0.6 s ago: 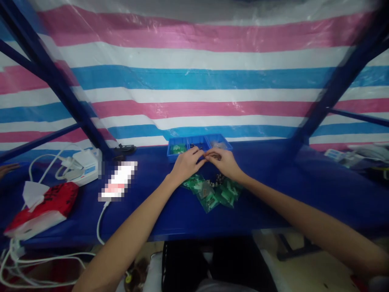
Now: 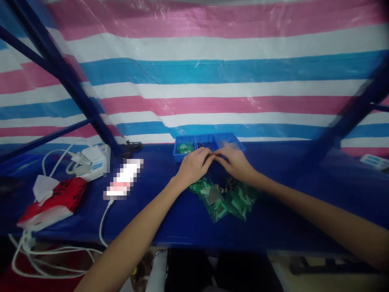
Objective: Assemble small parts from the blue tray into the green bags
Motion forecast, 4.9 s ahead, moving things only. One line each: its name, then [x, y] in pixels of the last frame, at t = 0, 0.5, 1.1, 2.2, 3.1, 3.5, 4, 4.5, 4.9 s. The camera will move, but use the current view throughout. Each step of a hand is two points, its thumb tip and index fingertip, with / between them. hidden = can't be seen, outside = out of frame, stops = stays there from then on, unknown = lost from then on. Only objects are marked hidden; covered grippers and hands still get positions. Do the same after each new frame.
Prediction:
left hand: [214, 156]/[213, 157] [212, 157]/[215, 154] [215, 160]/[217, 159] [216, 162]/[214, 160] [206, 158]/[209, 156] [213, 167]/[213, 168] [213, 167]/[213, 168] stops
right hand: [217, 158]/[212, 159] [222, 159]/[217, 157] [218, 161]/[216, 163] [219, 158]/[221, 164] [218, 153]/[215, 153] [225, 176]/[224, 178] [223, 178]/[225, 180] [224, 177]/[226, 181] [224, 169]/[222, 169]

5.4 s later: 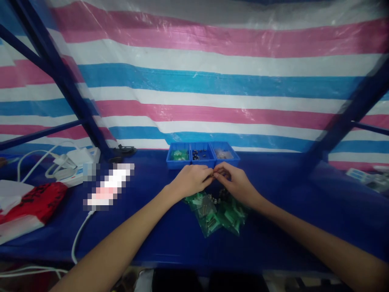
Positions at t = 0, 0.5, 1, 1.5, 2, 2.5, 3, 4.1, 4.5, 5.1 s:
small clear bag of green parts: [194, 200] [194, 200] [194, 200] [194, 200] [194, 200] [194, 200] [194, 200] [191, 193] [200, 179] [214, 173]
left hand: [212, 177]/[209, 178] [213, 177]/[208, 177] [213, 173]/[209, 174] [214, 176]/[211, 176] [215, 172]/[210, 175] [213, 169]/[209, 180] [209, 163]/[206, 173] [190, 187]/[189, 185] [195, 170]/[195, 171] [209, 166]/[209, 168]
right hand: [215, 174]/[213, 173] [217, 173]/[214, 172] [216, 175]/[211, 175] [215, 172]/[214, 176] [219, 169]/[217, 174] [215, 174]/[215, 176] [215, 169]/[214, 167] [204, 200]/[198, 196] [207, 189]/[202, 183] [218, 171]/[214, 168]

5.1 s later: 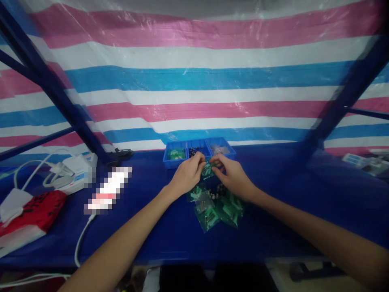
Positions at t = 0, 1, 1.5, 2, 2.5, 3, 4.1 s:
small clear bag of green parts: [207, 170] [208, 162] [211, 158] [209, 161] [210, 162] [207, 158] [195, 152]
left hand: [205, 163]/[205, 165] [202, 164]/[207, 159] [206, 168]/[207, 147] [203, 168]/[211, 156] [204, 167]/[210, 155] [207, 165]/[205, 154] [191, 155]/[195, 146]
right hand: [214, 167]/[210, 164] [215, 163]/[211, 161] [215, 160]/[221, 168] [214, 161]/[215, 167] [219, 158]/[214, 157] [214, 162]/[218, 168] [212, 167]/[209, 149]

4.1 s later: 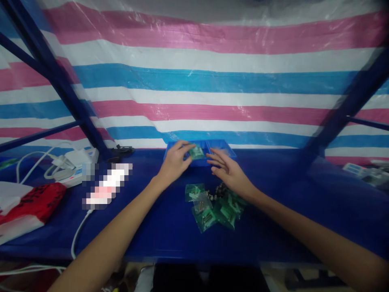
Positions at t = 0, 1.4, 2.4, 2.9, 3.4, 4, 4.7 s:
small clear bag of green parts: [196, 152] [177, 153] stops
clear bag of green and metal parts: [204, 216] [204, 217] [220, 214] [214, 207] stops
small clear bag of green parts: [227, 213] [227, 213] [225, 188] [232, 196] [233, 200] stops
small clear bag of green parts: [194, 192] hidden [198, 200] stops
left hand: [192, 155]/[196, 146] [207, 208]/[204, 184] [216, 204]/[216, 182] [216, 205]/[214, 177] [212, 180]/[212, 179] [209, 170]/[209, 171] [211, 168]/[214, 167]
right hand: [212, 168]/[210, 149] [211, 180]/[210, 181] [231, 197]/[220, 182] [222, 184]/[217, 179] [219, 174]/[215, 178] [212, 172]/[211, 169] [213, 169]/[209, 169]

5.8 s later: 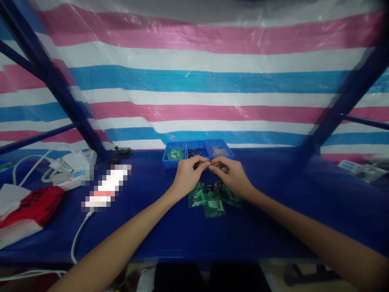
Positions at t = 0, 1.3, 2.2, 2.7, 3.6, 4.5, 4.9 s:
left hand: [209, 163]/[211, 163] [204, 173]/[203, 173] [208, 183]/[206, 183] [208, 175]/[206, 176] [209, 173]/[207, 172] [209, 169]/[213, 168] [208, 168]/[214, 164]
right hand: [211, 166]/[210, 166] [210, 181]/[208, 182] [213, 180]/[210, 183] [211, 176]/[209, 176] [213, 169]/[212, 176] stops

